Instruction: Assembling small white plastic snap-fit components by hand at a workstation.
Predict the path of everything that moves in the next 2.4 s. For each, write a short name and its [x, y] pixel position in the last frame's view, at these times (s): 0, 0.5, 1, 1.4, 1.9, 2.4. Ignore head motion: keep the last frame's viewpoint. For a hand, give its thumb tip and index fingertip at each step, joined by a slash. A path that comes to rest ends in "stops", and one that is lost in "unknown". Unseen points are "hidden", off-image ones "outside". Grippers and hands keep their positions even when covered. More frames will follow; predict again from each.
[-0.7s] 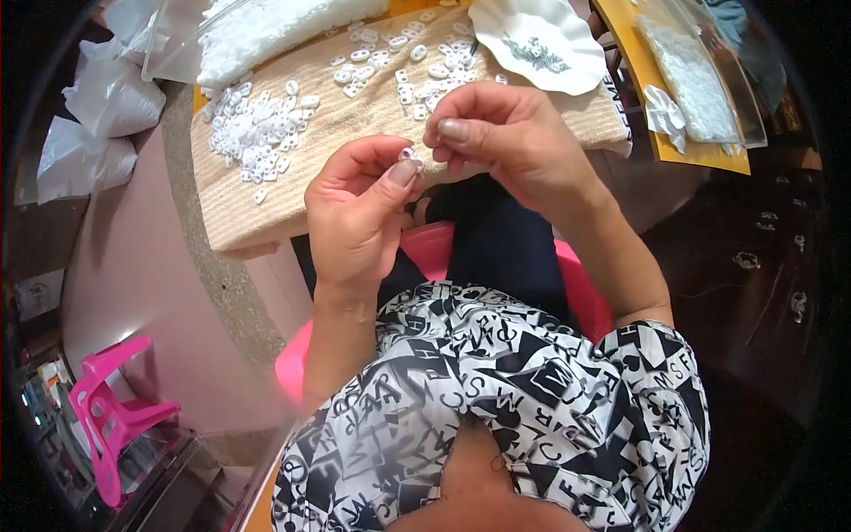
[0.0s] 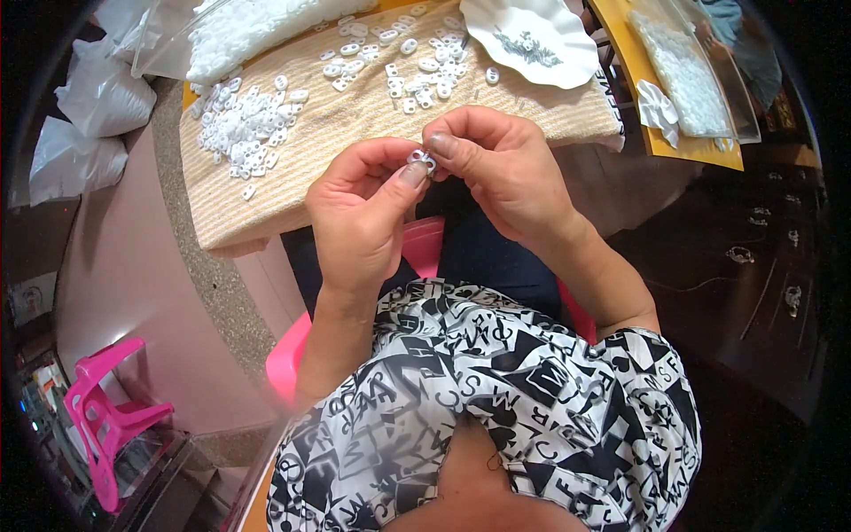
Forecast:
small white plastic snap-fit piece: [420, 162] [416, 167] [408, 159] [390, 142] [373, 140] [391, 147]
tiny metal spring: [425, 150] [419, 156] [403, 142] [392, 132] [377, 130] [397, 138]
left hand: [416, 169]/[413, 144] [418, 168]/[413, 158] [409, 159]/[403, 153] [386, 150]/[382, 129] [371, 149]/[370, 126] [385, 157]/[389, 132]
right hand: [441, 139]/[429, 143] [427, 152]/[423, 155] [418, 147]/[412, 148] [460, 96]/[445, 78] [436, 63]/[427, 60] [463, 99]/[448, 103]

